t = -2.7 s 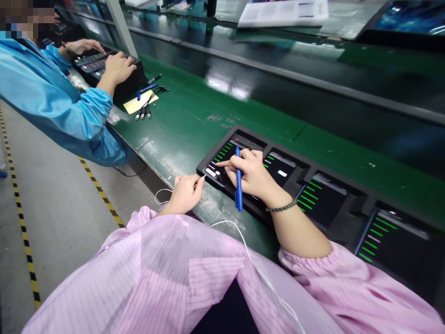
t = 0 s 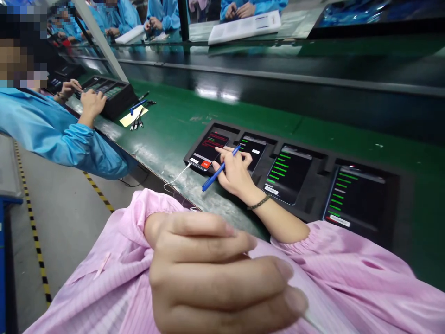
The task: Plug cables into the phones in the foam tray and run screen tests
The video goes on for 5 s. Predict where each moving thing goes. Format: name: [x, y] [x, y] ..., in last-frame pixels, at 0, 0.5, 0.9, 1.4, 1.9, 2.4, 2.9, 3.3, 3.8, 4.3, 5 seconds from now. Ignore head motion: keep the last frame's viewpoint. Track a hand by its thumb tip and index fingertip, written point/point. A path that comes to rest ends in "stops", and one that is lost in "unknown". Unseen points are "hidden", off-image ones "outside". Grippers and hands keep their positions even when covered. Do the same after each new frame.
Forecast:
blue pen: [220, 169] [220, 167] [220, 168] [293, 175] [400, 226] [397, 234] [397, 224] [406, 221] [386, 195] [403, 205] [411, 213]
white earphone cable: [195, 206] [204, 214] [211, 220] [237, 241] [282, 243] stops
right hand: [215, 164]/[214, 163] [215, 163]/[213, 157] [214, 164]/[213, 160] [282, 169]/[283, 164] [377, 209]/[391, 220] [382, 219]/[392, 224] [379, 212]/[391, 214] [390, 212]/[401, 210] [376, 193]/[382, 189] [368, 205]/[397, 196] [364, 211]/[426, 220]

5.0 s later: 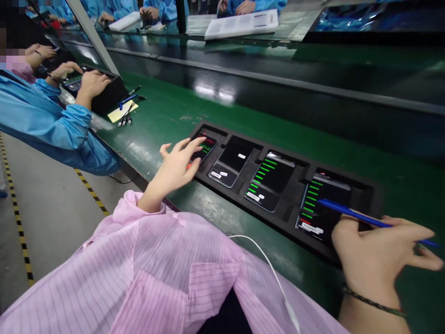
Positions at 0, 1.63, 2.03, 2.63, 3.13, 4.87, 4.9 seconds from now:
blue pen: [375, 222] hidden hidden [377, 223] [385, 228] [419, 223] [427, 225]
white earphone cable: [259, 247] [259, 247] [259, 247] [285, 311] [246, 236] stops
left hand: [197, 159]/[204, 139] [184, 164]/[183, 144] [178, 169]/[180, 151] [258, 290]/[270, 327] [191, 163]/[191, 154] [290, 197]/[303, 151] [289, 198]/[302, 153]

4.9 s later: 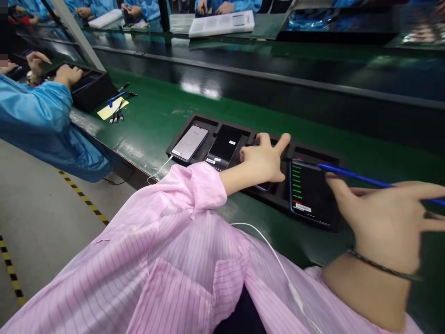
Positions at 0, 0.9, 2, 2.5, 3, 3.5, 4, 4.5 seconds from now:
blue pen: [382, 185] [219, 173] [215, 169] [216, 169] [216, 169] [236, 192] [283, 218] [221, 187]
left hand: [276, 177]/[284, 137] [174, 157]/[174, 162] [177, 160]/[176, 165] [177, 160]/[175, 166] [177, 160]/[174, 166] [172, 157]/[169, 156] [198, 157]/[198, 143] [174, 158]/[168, 157]
right hand: [316, 173]/[385, 173] [192, 162]/[195, 160] [195, 160]/[197, 167] [197, 160]/[198, 166] [196, 160]/[199, 168] [206, 175]/[207, 178] [248, 187]/[252, 187] [197, 169]/[194, 167]

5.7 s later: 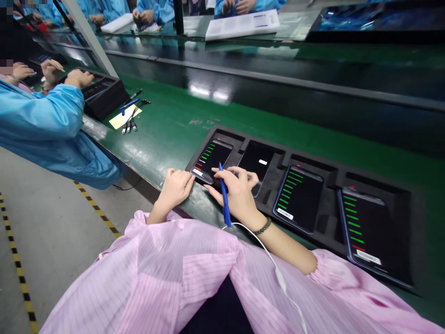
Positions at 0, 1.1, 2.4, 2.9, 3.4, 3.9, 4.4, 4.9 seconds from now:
blue pen: [225, 195] [222, 177] [211, 184] [209, 181] [208, 181] [213, 183] [215, 183] [227, 192]
white earphone cable: [254, 236] [254, 236] [241, 233] [208, 233] stops
white multi-head charging cable: hidden hidden hidden hidden [161, 207] [47, 215] [122, 200] [185, 188]
left hand: [193, 177]/[190, 185] [180, 169]/[175, 180] [156, 206]/[152, 208] unknown
right hand: [210, 182]/[213, 178] [210, 172]/[215, 159] [203, 173]/[201, 169] [203, 172]/[199, 165] [204, 173]/[199, 164] [207, 174]/[204, 169] [208, 175]/[205, 169] [207, 178]/[211, 175]

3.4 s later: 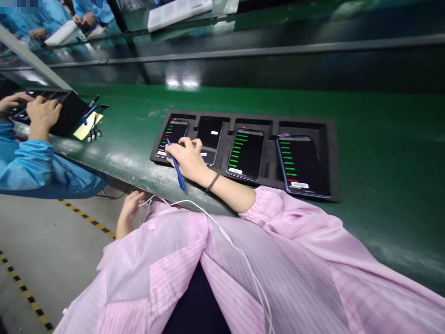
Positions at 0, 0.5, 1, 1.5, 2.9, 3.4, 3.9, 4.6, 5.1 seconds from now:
blue pen: [176, 165] [181, 165] [182, 165] [187, 168] [193, 125] [194, 134] [195, 135] [194, 129] [177, 141]
white multi-head charging cable: [145, 201] [24, 232] [94, 201] [150, 175] [156, 171] [156, 170] [157, 168] [158, 166] [137, 183]
left hand: [145, 185]/[143, 196] outside unknown
right hand: [170, 158]/[164, 152] [173, 159]/[170, 155] [173, 159]/[170, 155] [167, 161]/[173, 157] [183, 121]/[184, 121] [181, 126]/[183, 126] [181, 126]/[183, 126] [181, 123]/[183, 125] [160, 135]/[170, 133]

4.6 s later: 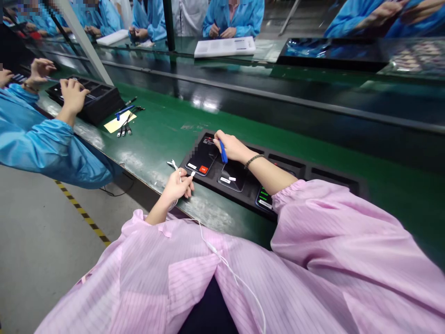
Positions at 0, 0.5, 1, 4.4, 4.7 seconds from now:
blue pen: [222, 150] [213, 159] [193, 219] hidden outside
white multi-head charging cable: [182, 176] [164, 189] [159, 193] [185, 193] [230, 196]
left hand: [198, 176]/[183, 175] [170, 173]/[166, 183] [149, 166]/[158, 188] [195, 205]/[199, 204] [245, 208]/[248, 214]
right hand: [212, 142]/[213, 144] [199, 149]/[207, 150] [161, 211]/[183, 197] unknown

